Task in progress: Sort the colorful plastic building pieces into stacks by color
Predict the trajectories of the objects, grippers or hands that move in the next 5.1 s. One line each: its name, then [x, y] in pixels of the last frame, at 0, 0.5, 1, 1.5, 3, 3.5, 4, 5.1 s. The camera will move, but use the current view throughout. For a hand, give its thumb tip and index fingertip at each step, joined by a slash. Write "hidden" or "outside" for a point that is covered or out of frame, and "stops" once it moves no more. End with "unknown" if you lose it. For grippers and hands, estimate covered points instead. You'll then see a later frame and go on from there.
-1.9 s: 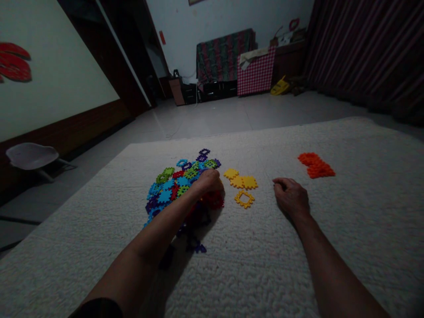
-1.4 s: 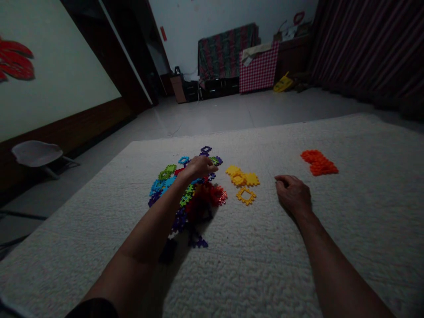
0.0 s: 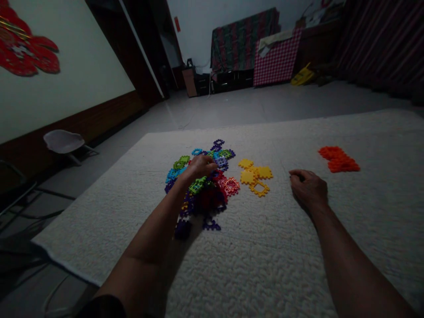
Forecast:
yellow window tile: hidden [177, 206] [177, 206] [177, 206] [183, 190] [174, 178] [246, 183] [247, 190]
left hand: [215, 166]/[214, 169] [190, 200]/[189, 184] [182, 190]/[184, 184] [174, 189]/[178, 186] [187, 185]/[181, 190] [175, 177]/[172, 182] [250, 165]/[247, 171] [174, 173]/[172, 177]
right hand: [295, 177]/[289, 174] [289, 185]/[285, 181] [285, 190]/[283, 186] [287, 190]/[284, 187] stops

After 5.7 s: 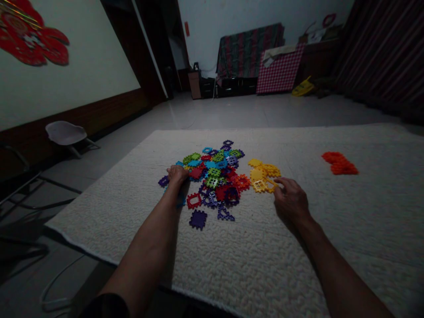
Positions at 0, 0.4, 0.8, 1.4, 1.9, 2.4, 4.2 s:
small yellow toothed tile: [187, 168] [207, 160] hidden hidden hidden hidden hidden
heap of mixed-color tiles: [210, 178] [210, 178] [205, 178] [201, 182] [200, 183] [201, 182] [203, 185]
left hand: [187, 171]/[183, 172] [204, 162]/[204, 164] [227, 177]/[225, 167] [200, 169]/[202, 166] [200, 171]/[204, 172] [197, 170]/[199, 163] [198, 171]/[201, 169]
right hand: [278, 188]/[273, 182] [272, 188]/[269, 182] [247, 188]/[241, 179] [206, 170]/[203, 165] [210, 168]/[209, 170] [202, 169]/[203, 168] [227, 163]/[224, 166]

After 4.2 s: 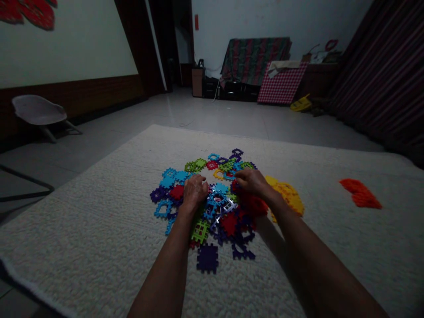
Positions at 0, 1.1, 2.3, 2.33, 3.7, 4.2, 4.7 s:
yellow open frame tile: [219, 175] [309, 199] hidden hidden hidden hidden hidden
orange frame tile: [260, 205] [260, 205] [317, 204] [321, 204] [367, 215] [371, 226] [362, 184]
heap of mixed-color tiles: [209, 201] [204, 198] [199, 191] stops
left hand: [204, 183]/[207, 181] [261, 250]/[263, 229] [318, 211]/[309, 191] [321, 212]/[312, 192] [331, 222]/[336, 217] [331, 221]/[339, 217] [328, 219]/[339, 216]
right hand: [240, 179]/[235, 180] [305, 203]/[304, 201] [327, 205]/[310, 198] [330, 205]/[313, 198] [350, 213]/[356, 204] [368, 229]/[362, 214] [355, 191]/[351, 175]

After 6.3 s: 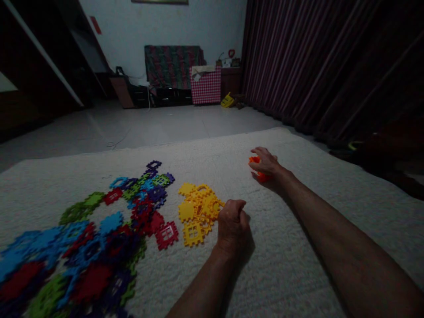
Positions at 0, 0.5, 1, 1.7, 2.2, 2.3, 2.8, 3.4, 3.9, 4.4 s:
yellow arch frame tile: hidden hidden hidden hidden hidden hidden hidden [228, 185] [228, 186] [273, 193]
heap of mixed-color tiles: [96, 243] [96, 243] [114, 241] [120, 236] [97, 242] stops
left hand: [237, 213]/[246, 206] [216, 212]/[223, 203] [14, 262]/[26, 244] [59, 214]/[74, 213] [194, 236]/[192, 213] [187, 239]/[186, 213] [186, 198]/[191, 188] [182, 191]/[186, 185] [185, 191]/[188, 184] [185, 188]/[189, 181]
right hand: [252, 164]/[249, 153] [222, 196]/[222, 186] [205, 205]/[209, 192] [208, 205]/[210, 195] [222, 202]/[222, 192] [220, 203]/[219, 192] [215, 219]/[209, 203] [235, 189]/[235, 184] [228, 192]/[224, 179] [276, 201]/[267, 184]

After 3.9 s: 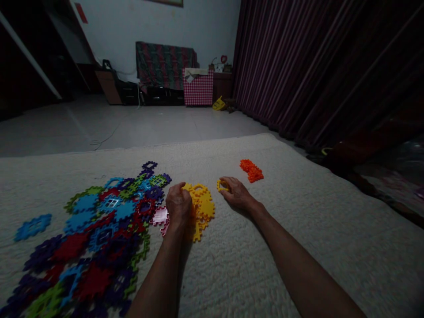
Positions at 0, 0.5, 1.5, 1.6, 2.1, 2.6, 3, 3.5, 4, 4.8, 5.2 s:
yellow window tile: [191, 230] [191, 230] [191, 230] [191, 230] [191, 230] [185, 227] [182, 224] [177, 221] [175, 221] hidden hidden
yellow arch frame tile: [222, 185] [261, 192] [262, 187] [261, 187] [265, 189] [265, 189] [265, 189] [265, 189] hidden hidden hidden
solid yellow tile: [207, 207] [207, 207] [207, 207] [207, 207] [207, 207] [214, 206] [235, 202] [243, 185] [266, 188] stops
left hand: [182, 191]/[185, 184] [183, 188]/[186, 181] [235, 238]/[240, 239] [234, 238]/[238, 237] [216, 221]/[219, 214] [206, 213]/[205, 208] [212, 215]/[216, 211] [217, 220]/[220, 223] [215, 216]/[218, 216] [199, 206]/[204, 197] [183, 200]/[183, 191]
right hand: [221, 191]/[218, 180] [263, 198]/[256, 184] [259, 190]/[261, 180] [259, 191]/[261, 181] [234, 202]/[229, 194] [218, 213]/[213, 199] [232, 205]/[236, 190] [240, 190]/[239, 178] [262, 190]/[264, 179] [252, 190]/[250, 178] [198, 198]/[196, 180]

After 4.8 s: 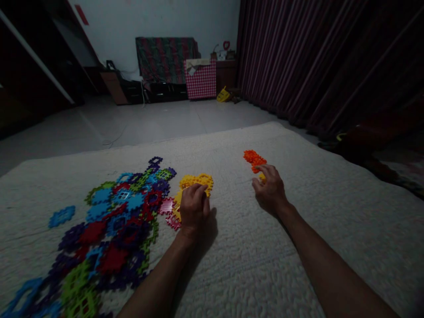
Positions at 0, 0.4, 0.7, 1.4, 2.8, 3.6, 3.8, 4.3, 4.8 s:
solid yellow tile: hidden hidden hidden hidden [217, 187] [217, 187] [217, 187] [218, 187] [230, 184]
left hand: [203, 196]/[207, 188] [188, 191]/[187, 183] [197, 193]/[200, 187] [203, 194]/[201, 187] [207, 194]/[209, 189] [199, 190]/[203, 184] [201, 191]/[205, 185] [207, 197]/[211, 194] [209, 199]/[211, 197]
right hand: [255, 180]/[253, 169] [202, 190]/[200, 172] [206, 193]/[200, 183] [219, 194]/[213, 182] unknown

